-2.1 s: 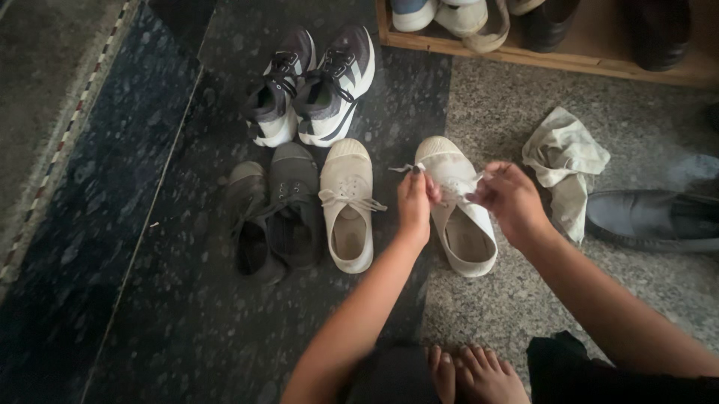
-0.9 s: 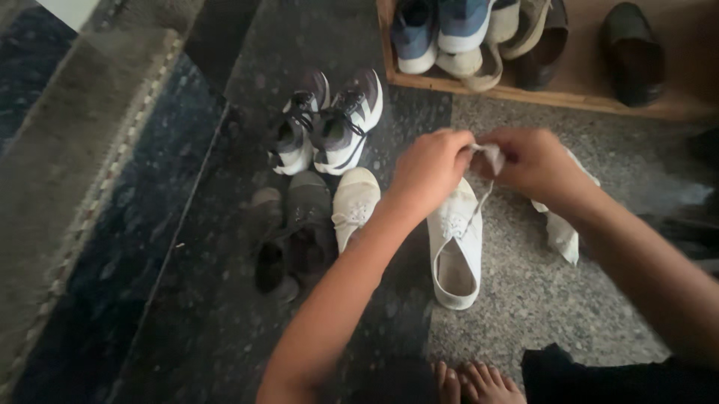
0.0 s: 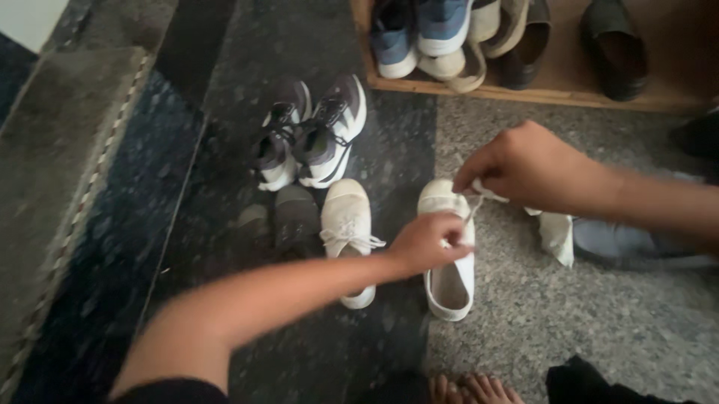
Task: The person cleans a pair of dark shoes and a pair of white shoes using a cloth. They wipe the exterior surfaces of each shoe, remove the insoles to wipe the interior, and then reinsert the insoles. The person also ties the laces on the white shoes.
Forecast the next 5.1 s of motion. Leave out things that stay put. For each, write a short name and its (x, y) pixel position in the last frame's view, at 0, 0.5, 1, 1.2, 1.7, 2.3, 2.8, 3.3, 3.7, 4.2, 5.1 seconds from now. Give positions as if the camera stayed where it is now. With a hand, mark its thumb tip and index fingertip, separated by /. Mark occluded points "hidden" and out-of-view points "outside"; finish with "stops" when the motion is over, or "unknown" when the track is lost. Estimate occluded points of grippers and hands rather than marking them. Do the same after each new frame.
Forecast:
white canvas lace-up shoe: (448, 251) (447, 244) (446, 242) (444, 243) (442, 239) (443, 240) (443, 240) (442, 240) (445, 241) (454, 237) (471, 229)
left hand: (469, 255)/(458, 244) (469, 243)/(471, 235) (439, 233)/(434, 229) (437, 231)/(433, 224) (441, 220)/(434, 219) (440, 221)/(434, 220) (442, 220)/(435, 219) (445, 223)/(437, 221) (445, 221)/(439, 217) (448, 220)/(437, 220) (434, 229)/(429, 233)
right hand: (474, 185)/(454, 182) (487, 167)/(468, 161) (490, 184)/(475, 154) (458, 401)/(457, 377) stops

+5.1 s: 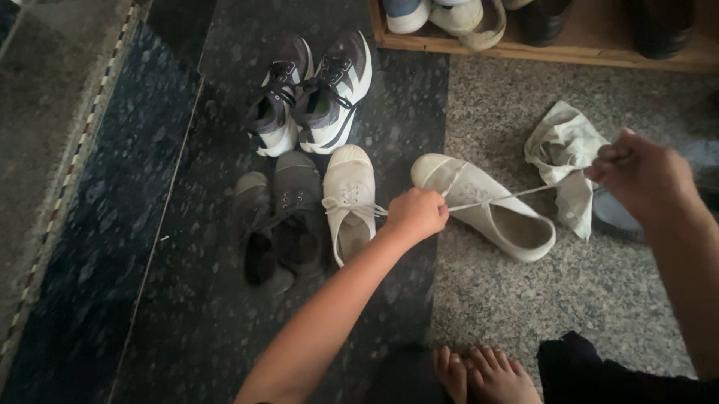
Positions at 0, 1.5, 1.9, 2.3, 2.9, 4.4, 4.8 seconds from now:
white canvas lace-up shoe: (483, 209) (458, 218) stops
left hand: (445, 209)/(439, 212) (452, 201)/(447, 195) (439, 205)/(432, 201) (436, 192)/(438, 202) (461, 193)/(472, 200) (454, 207)/(459, 224) (450, 208)/(454, 223)

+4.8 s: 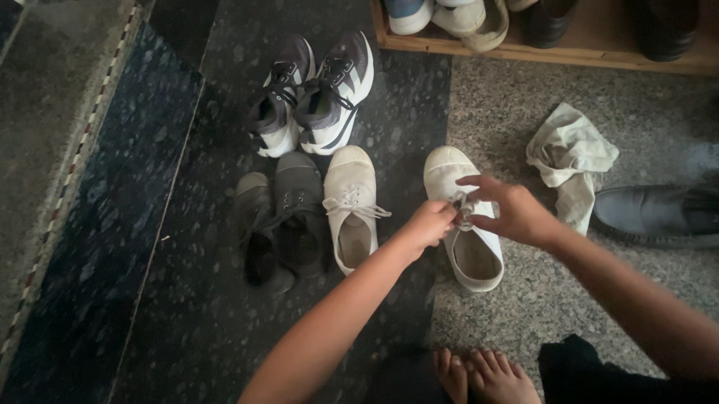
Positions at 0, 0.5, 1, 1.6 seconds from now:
right hand: (472, 384)/(465, 361) (473, 386)/(466, 360) (475, 382)/(470, 358) (477, 214)/(475, 214)

